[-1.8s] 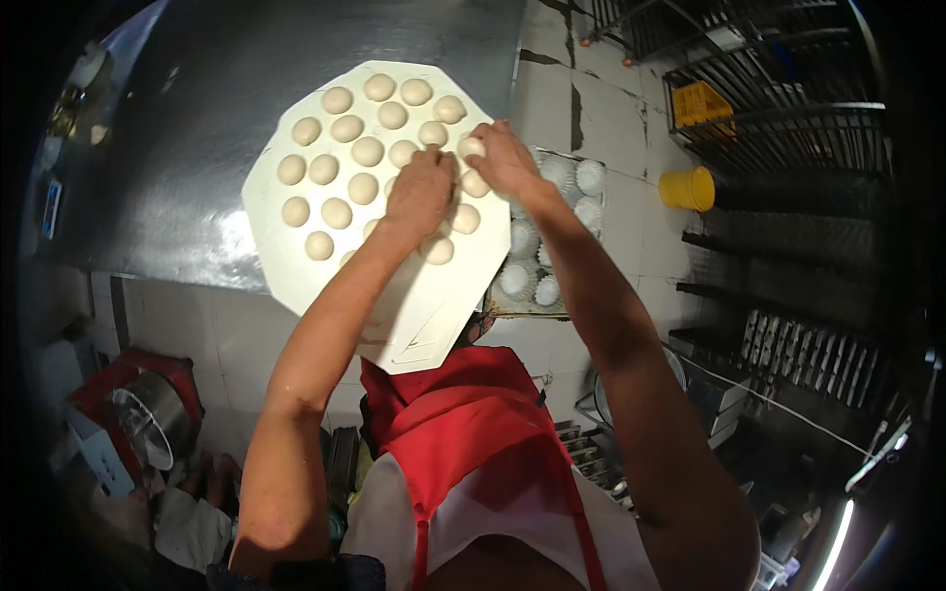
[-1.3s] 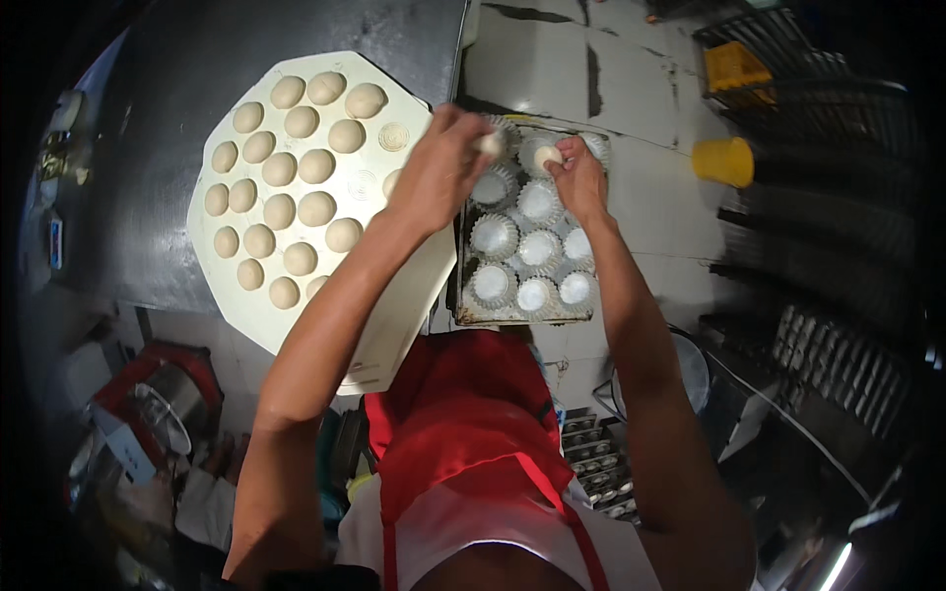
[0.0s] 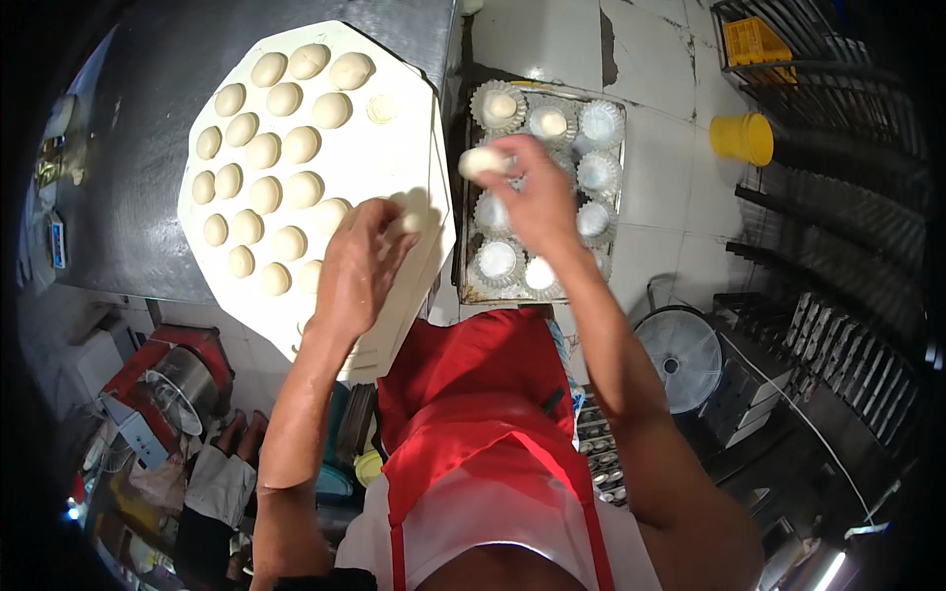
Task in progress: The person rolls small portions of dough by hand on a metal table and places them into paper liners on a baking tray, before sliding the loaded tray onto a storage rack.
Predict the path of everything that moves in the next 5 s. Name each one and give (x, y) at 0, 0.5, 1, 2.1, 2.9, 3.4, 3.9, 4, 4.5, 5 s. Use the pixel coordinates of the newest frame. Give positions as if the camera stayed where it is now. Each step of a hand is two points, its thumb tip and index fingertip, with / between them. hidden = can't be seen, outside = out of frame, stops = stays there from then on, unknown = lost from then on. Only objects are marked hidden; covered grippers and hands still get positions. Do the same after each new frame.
dough ball: (408, 222) (514, 161) (475, 187) stops
dough ball: (480, 163) (571, 182) (525, 217) stops
dough ball: (350, 69) (350, 69) (350, 69) (537, 119) (573, 219) stops
dough ball: (331, 109) (331, 109) (331, 109) (392, 139) (552, 233) (548, 150) (578, 163) stops
left hand: (412, 235)/(403, 205) (497, 160)/(501, 148) (490, 111)/(478, 76) (384, 153)/(373, 131) (528, 246)/(524, 224) (424, 291)/(422, 268) (339, 287)/(330, 257) (314, 269)/(298, 235) (342, 219)/(347, 197) (303, 278)/(288, 241)
right hand: (485, 179)/(495, 155) (563, 188)/(566, 171) (594, 136)/(617, 103) (516, 134)/(537, 109) (543, 248)/(537, 218) (545, 155)/(556, 147) (525, 216)/(524, 204) (517, 244)/(515, 233) (547, 347)/(549, 340) (566, 287)/(566, 284)

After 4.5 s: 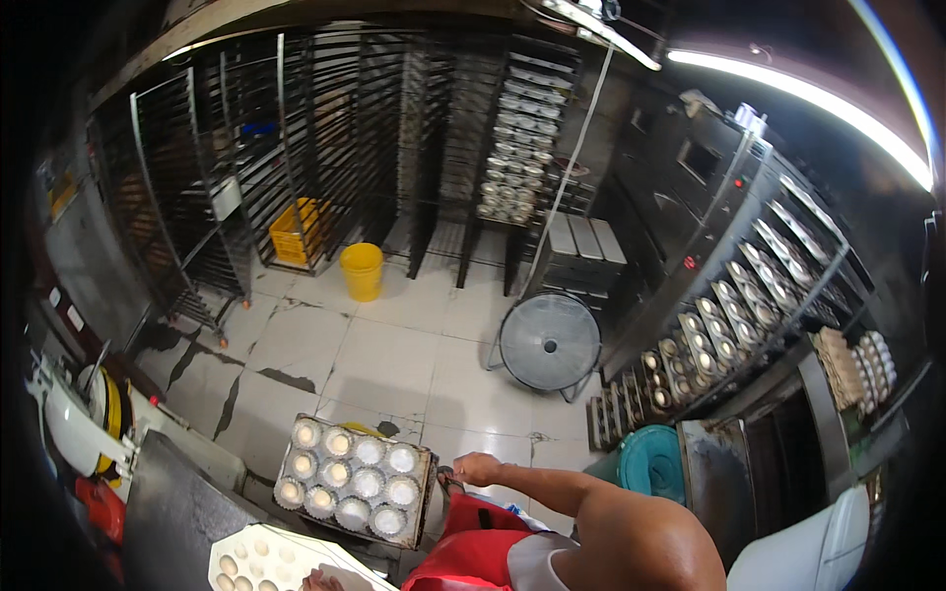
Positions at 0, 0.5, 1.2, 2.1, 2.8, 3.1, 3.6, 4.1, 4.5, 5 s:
dough ball: (302, 571) (302, 571) (302, 571) (357, 508) stops
dough ball: hidden hidden (327, 582) (377, 487) (366, 482) stops
dough ball: outside outside outside outside (344, 549) (349, 529) (380, 456) stops
dough ball: outside outside outside outside outside (333, 586) (401, 538) (396, 533) (392, 528) (386, 521)
dough ball: outside outside outside outside outside outside outside outside outside (432, 507)
dough ball: (278, 587) (278, 587) (278, 587) (278, 587) (278, 587) (278, 587) (278, 587) (289, 576) (340, 541) (425, 470)
left hand: (329, 575)/(319, 567) outside outside (364, 511)/(355, 507) outside (333, 583)/(319, 580) (401, 537)/(390, 532) outside outside (415, 497)/(407, 494)
right hand: (458, 477)/(458, 474) (413, 457)/(414, 456) (340, 584)/(320, 570) (385, 485)/(375, 477) outside (356, 533)/(345, 523) (384, 454)/(375, 448) (298, 577)/(285, 569) (343, 547)/(331, 537) (416, 456)/(409, 451)

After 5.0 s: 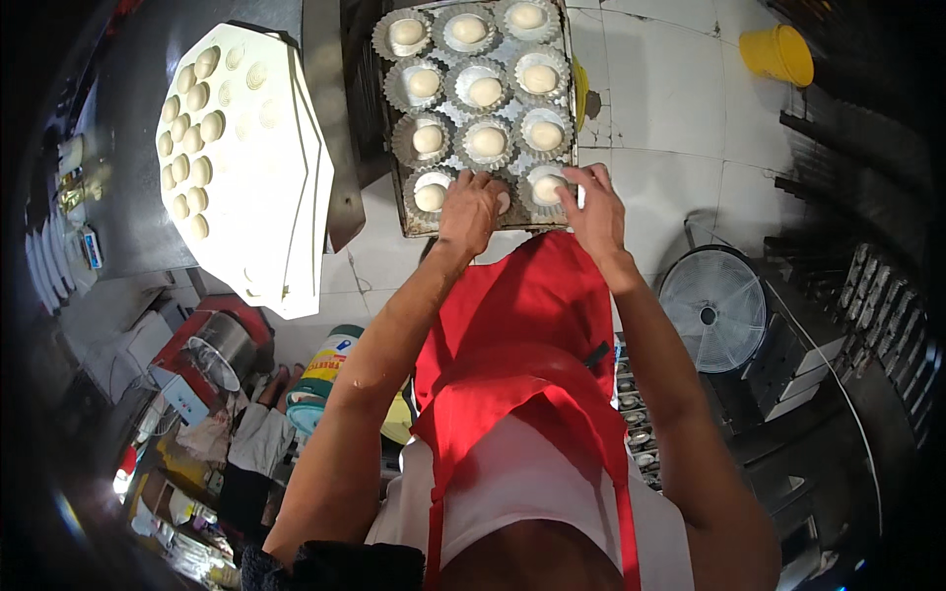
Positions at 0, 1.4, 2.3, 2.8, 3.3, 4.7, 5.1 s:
baking tray with fluted cups: (479, 115) (507, 111) (520, 107) (489, 138) (482, 161) (590, 179) hidden
dough ball: (500, 199) (511, 178) (511, 178) (511, 178) (511, 178) hidden hidden
left hand: (499, 204)/(501, 191) (383, 157)/(408, 146) (445, 52)/(463, 63) (418, 48)/(441, 53) (375, 88)/(401, 69) (358, 113)/(386, 91) (265, 126)/(273, 117)
right hand: (567, 189)/(571, 175) (612, 162)/(587, 161) (543, 235)/(540, 203) (483, 262)/(495, 238) (480, 284)/(474, 263) (528, 214)/(551, 197) (508, 206)/(545, 209)

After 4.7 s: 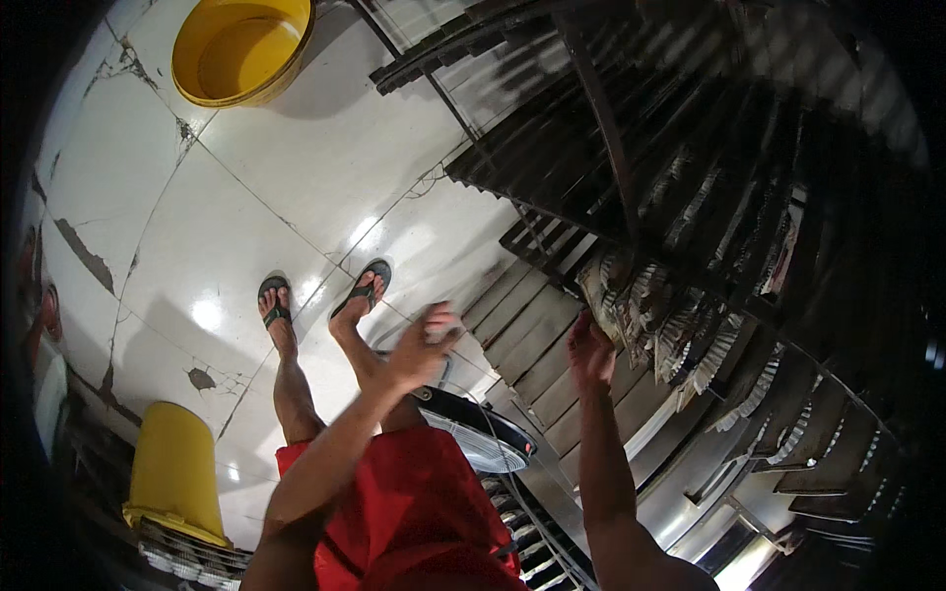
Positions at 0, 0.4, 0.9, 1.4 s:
left hand: (454, 335)/(443, 303) (256, 384)/(249, 369) (266, 537)/(242, 505) outside
right hand: (595, 328)/(590, 312) (556, 325)/(563, 311) (376, 450)/(362, 436) (277, 572)/(273, 554)

